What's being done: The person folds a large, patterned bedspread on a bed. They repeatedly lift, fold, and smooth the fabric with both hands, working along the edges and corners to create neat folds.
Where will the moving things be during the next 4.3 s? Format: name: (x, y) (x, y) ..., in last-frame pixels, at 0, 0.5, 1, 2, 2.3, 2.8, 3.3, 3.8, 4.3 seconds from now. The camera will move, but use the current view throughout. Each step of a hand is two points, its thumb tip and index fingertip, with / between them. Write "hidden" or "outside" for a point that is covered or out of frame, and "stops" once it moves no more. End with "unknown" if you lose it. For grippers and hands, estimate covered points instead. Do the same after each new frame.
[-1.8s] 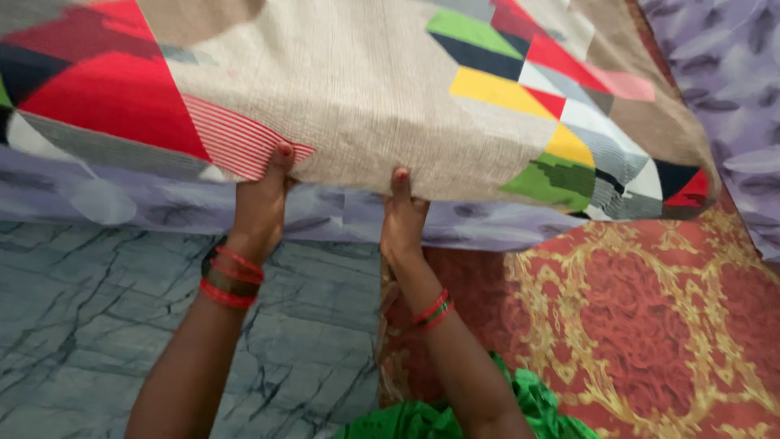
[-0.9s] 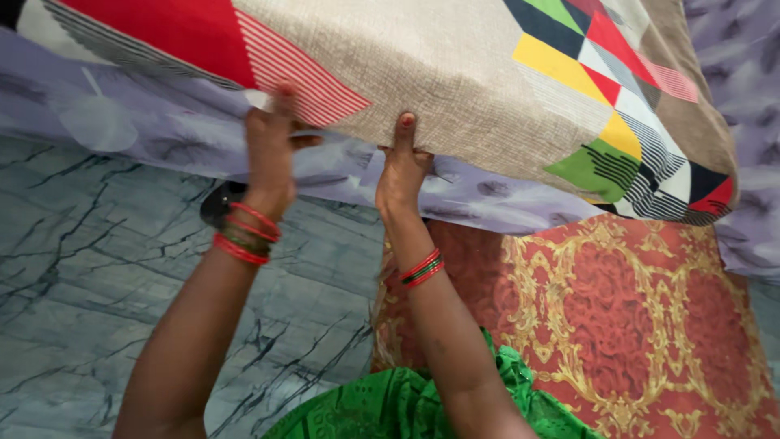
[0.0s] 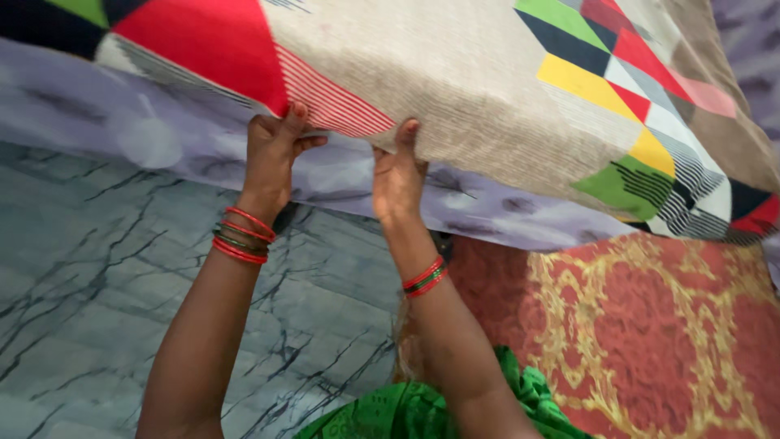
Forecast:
beige and brown bedspread with colorful geometric pattern: (414, 67) (391, 62) (378, 29) outside outside outside outside outside outside
left hand: (301, 101)/(314, 111) (267, 94)/(280, 83) (261, 91)/(278, 86) (189, 79)/(221, 86) (184, 70)/(216, 75) (303, 97)/(309, 92) (317, 129)/(316, 131) (366, 106)/(368, 119) (358, 109)/(362, 126)
right hand: (412, 128)/(417, 105) (411, 142)/(415, 114) (378, 111)/(365, 95) (323, 253)/(340, 244) (368, 129)/(335, 64) (383, 126)/(355, 74) (418, 122)/(395, 84) (452, 204)/(471, 172) (495, 180)/(493, 171)

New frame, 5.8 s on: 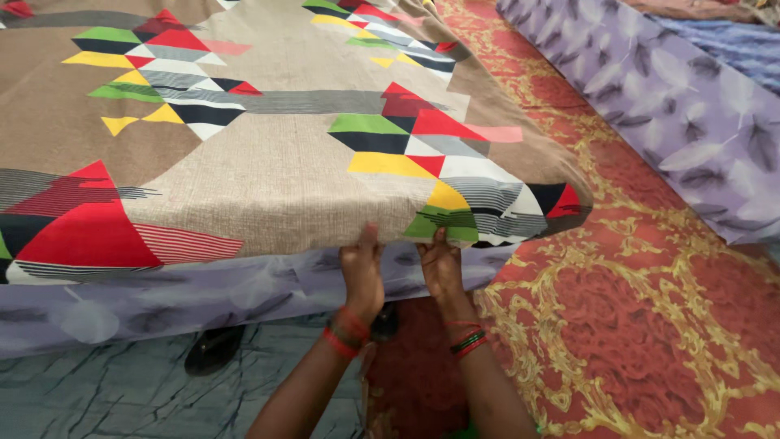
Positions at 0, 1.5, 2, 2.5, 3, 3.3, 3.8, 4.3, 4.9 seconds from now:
beige and brown bedspread with colorful geometric pattern: (262, 128) (285, 119) (314, 115) (318, 112) (311, 112) (324, 112) (321, 117) (338, 126) (317, 134)
left hand: (368, 236)/(368, 234) (395, 234)/(401, 227) (441, 248)/(440, 242) (440, 245)/(439, 236) (438, 241)/(441, 237) (461, 239)/(458, 237) (457, 246)/(453, 237) (467, 250)/(470, 241) (465, 249)/(469, 246)
right hand: (440, 230)/(436, 220) (485, 230)/(471, 223) (461, 242)/(449, 232) (531, 224)/(519, 227) (513, 226)/(507, 231) (518, 225)/(511, 227) (526, 226)/(525, 210) (550, 201)/(541, 188) (567, 221)/(563, 214)

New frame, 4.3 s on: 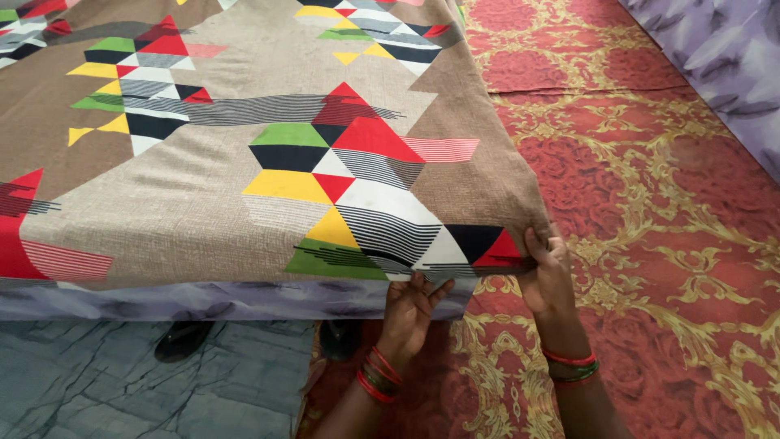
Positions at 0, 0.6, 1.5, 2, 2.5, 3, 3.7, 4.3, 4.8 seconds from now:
beige and brown bedspread with colorful geometric pattern: (262, 140) (250, 148) (209, 141) (218, 133) (230, 164) (239, 170) (238, 177) (216, 156) (185, 171)
left hand: (420, 277)/(424, 267) (423, 274)/(428, 272) (401, 283)/(399, 271) (329, 257)/(335, 240) (323, 267)/(335, 250) (256, 258)/(270, 237) (253, 262)/(281, 249) (237, 254)/(248, 241) (239, 261)/(259, 245)
right hand: (530, 227)/(529, 208) (564, 253)/(568, 242) (443, 259)/(437, 257) (433, 290)/(422, 287) (412, 258)/(406, 245) (412, 256)/(401, 254) (352, 245)/(350, 227) (364, 246)/(366, 236) (311, 245)/(320, 228)

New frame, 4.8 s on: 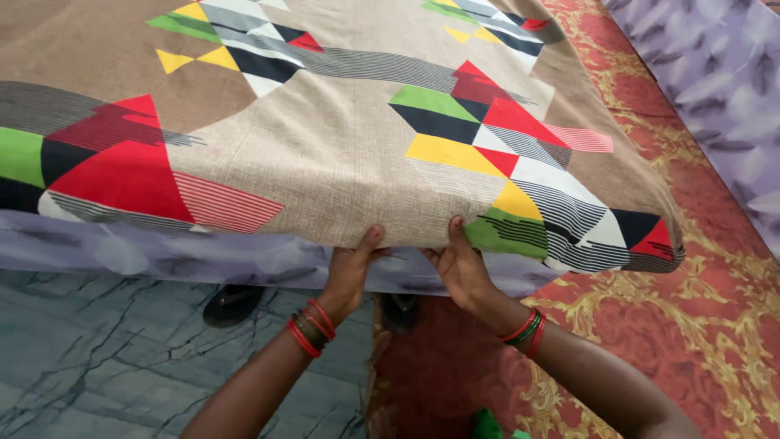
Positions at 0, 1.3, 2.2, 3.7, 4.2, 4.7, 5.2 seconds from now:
beige and brown bedspread with colorful geometric pattern: (317, 122) (316, 164) (289, 135) (249, 138) (247, 133) (272, 123) (247, 138)
left hand: (373, 228)/(373, 214) (292, 218)/(304, 206) (257, 221)/(269, 213) (120, 201)/(144, 190) (109, 214)/(129, 210) (123, 195)/(141, 192) (70, 182)/(94, 179)
right hand: (460, 221)/(443, 205) (407, 225)/(407, 211) (349, 221)/(355, 199) (240, 215)/(193, 203) (242, 213)/(196, 202) (216, 245)/(193, 192) (162, 198)/(96, 185)

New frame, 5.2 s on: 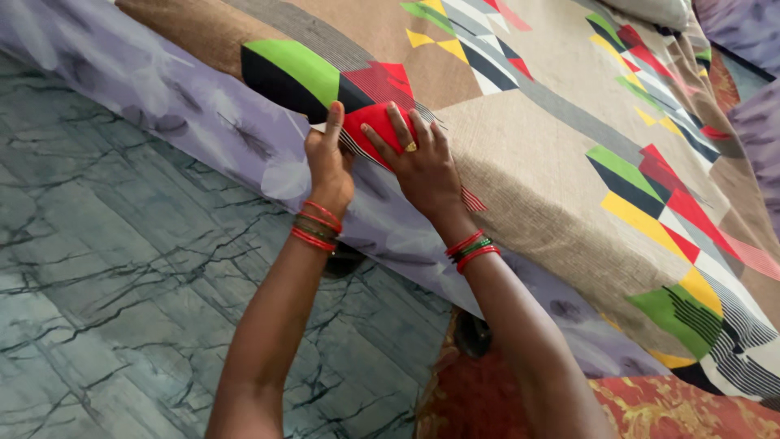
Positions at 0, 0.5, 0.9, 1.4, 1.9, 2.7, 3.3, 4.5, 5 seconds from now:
beige and brown bedspread with colorful geometric pattern: (500, 134) (512, 127) (502, 129) (510, 130) (520, 131) (530, 130) (544, 136) (558, 143) (561, 139)
left hand: (335, 107)/(344, 112) (294, 110)/(293, 114) (305, 87)/(302, 74) (333, 107)/(315, 121) (351, 111)/(339, 114) (450, 176)/(449, 176) (452, 178)/(444, 173) (525, 210)/(519, 207) (546, 226)/(547, 222)
right hand: (398, 151)/(367, 120) (399, 152)/(364, 126) (397, 156)/(361, 134) (395, 159)/(362, 134) (425, 195)/(430, 162) (487, 211)/(482, 202) (563, 225)/(570, 223) (597, 253)/(613, 256) (587, 262)/(593, 253)

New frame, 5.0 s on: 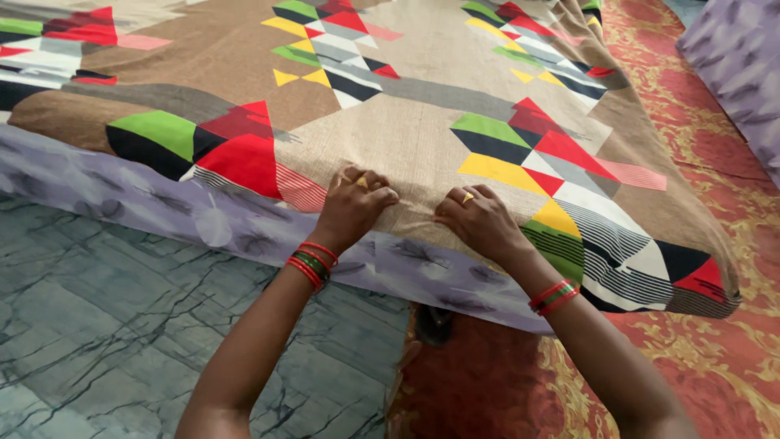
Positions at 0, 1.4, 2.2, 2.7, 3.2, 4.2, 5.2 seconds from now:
beige and brown bedspread with colorful geometric pattern: (366, 122) (382, 107) (385, 98) (389, 97) (394, 103) (409, 107) (418, 110)
left hand: (392, 200)/(392, 197) (429, 214)/(427, 207) (453, 220)/(450, 217) (481, 241)/(486, 221) (488, 230)/(495, 225) (513, 235)/(513, 226) (555, 265)/(572, 241)
right hand: (435, 221)/(442, 211) (515, 234)/(511, 226) (535, 242)/(541, 236) (526, 251)/(525, 244) (559, 247)/(558, 237) (575, 259)/(589, 249) (613, 272)/(612, 267)

